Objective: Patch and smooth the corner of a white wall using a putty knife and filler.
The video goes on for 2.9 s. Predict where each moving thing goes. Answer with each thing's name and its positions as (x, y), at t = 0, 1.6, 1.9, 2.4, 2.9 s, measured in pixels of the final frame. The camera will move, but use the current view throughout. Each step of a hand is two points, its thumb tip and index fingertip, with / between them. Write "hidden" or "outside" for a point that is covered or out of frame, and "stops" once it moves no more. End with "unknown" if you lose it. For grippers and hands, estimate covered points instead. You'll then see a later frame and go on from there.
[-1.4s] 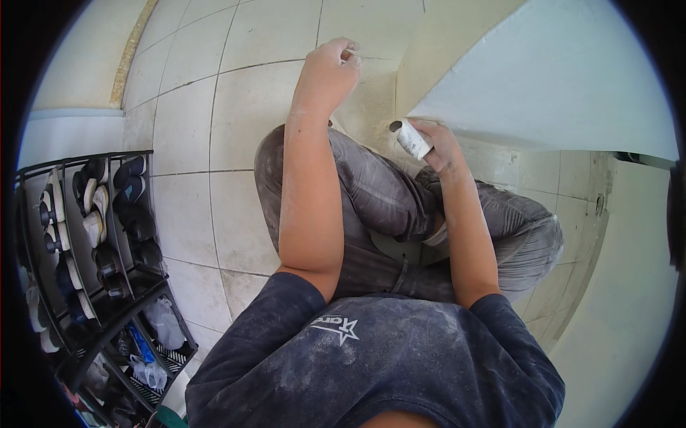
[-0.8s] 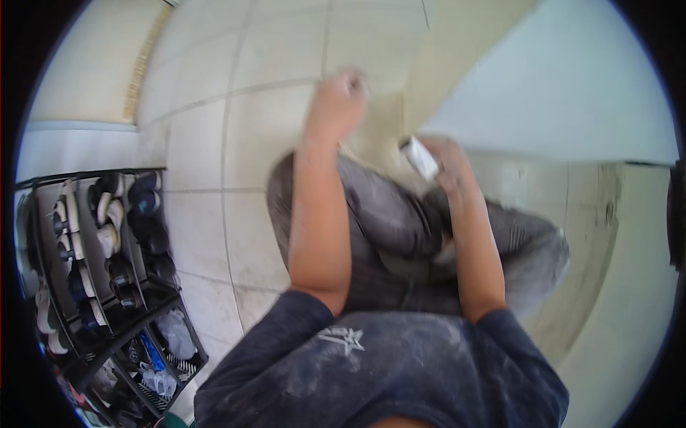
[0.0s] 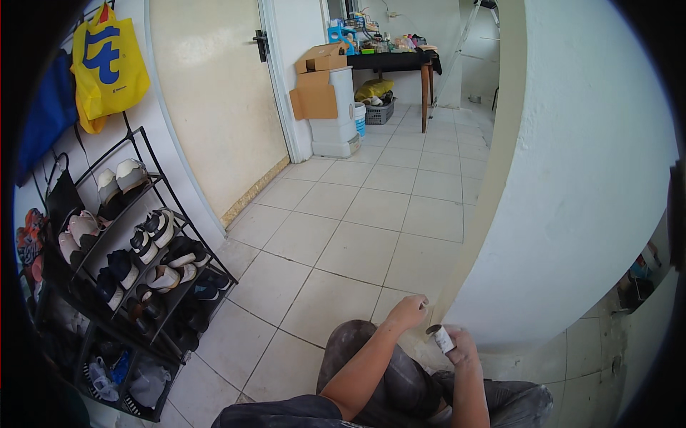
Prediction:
left hand: (424, 309)/(425, 302) (432, 316)/(430, 326) (437, 326)/(435, 334) (440, 327)/(441, 333) (435, 323)/(438, 325)

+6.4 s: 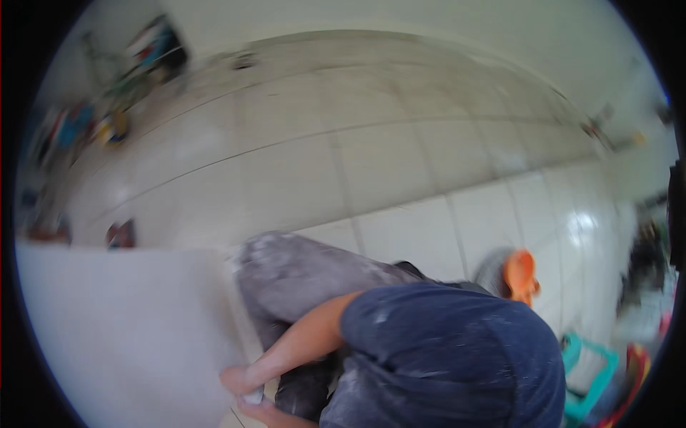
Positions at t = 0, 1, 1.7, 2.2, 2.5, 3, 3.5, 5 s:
curled white-backed sandpaper: (253, 394) (250, 373) (248, 376) (249, 372) (251, 366) (247, 374) stops
right hand: (241, 390)/(240, 384) (232, 375)/(230, 368) (231, 377)/(231, 370) (233, 374)/(234, 370) (236, 369)/(238, 364) (229, 380)/(230, 372) (231, 375)/(231, 368) (231, 373)/(231, 363)

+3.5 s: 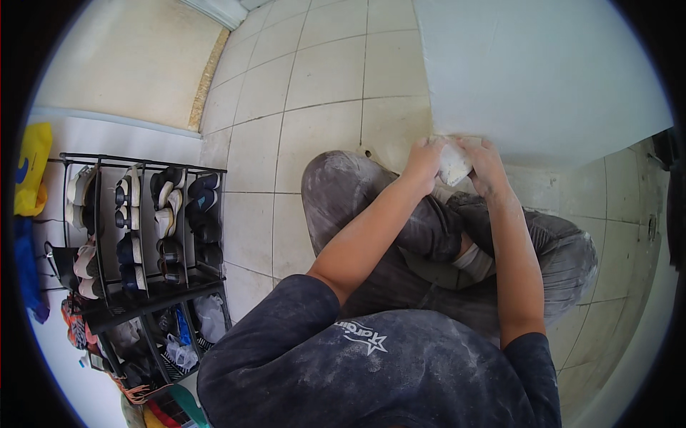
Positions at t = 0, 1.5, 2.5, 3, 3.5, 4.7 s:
curled white-backed sandpaper: (453, 162) (450, 160) (448, 158) (440, 155) (436, 154) (433, 157)

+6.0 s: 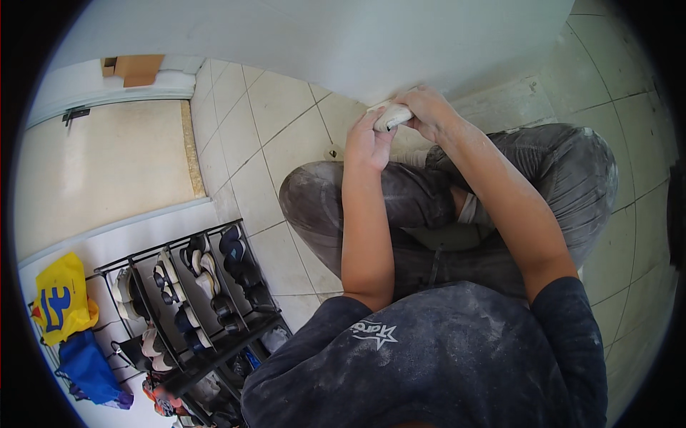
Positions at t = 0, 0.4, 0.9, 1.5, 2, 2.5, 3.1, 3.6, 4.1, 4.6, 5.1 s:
curled white-backed sandpaper: (393, 116) (397, 119) (399, 120) (393, 120) (444, 113) (446, 109) (449, 107) (448, 105) (444, 107) (440, 109) (436, 108)
left hand: (378, 109)/(385, 107) (380, 109)/(389, 107) (388, 110)/(389, 107) (386, 108)/(386, 103) (432, 101)/(433, 99) (435, 99)/(435, 95) (434, 99)/(434, 96) (434, 98)/(432, 94) (429, 101)/(427, 98) stops
right hand: (396, 100)/(391, 101) (397, 100)/(401, 96) (396, 105)/(395, 105) (399, 100)/(398, 94) (445, 94)/(444, 93) (444, 92)/(443, 91) (444, 91)/(442, 91) (444, 91)/(441, 89) (437, 94)/(435, 94) (435, 95)/(433, 95) (432, 94)/(430, 91)

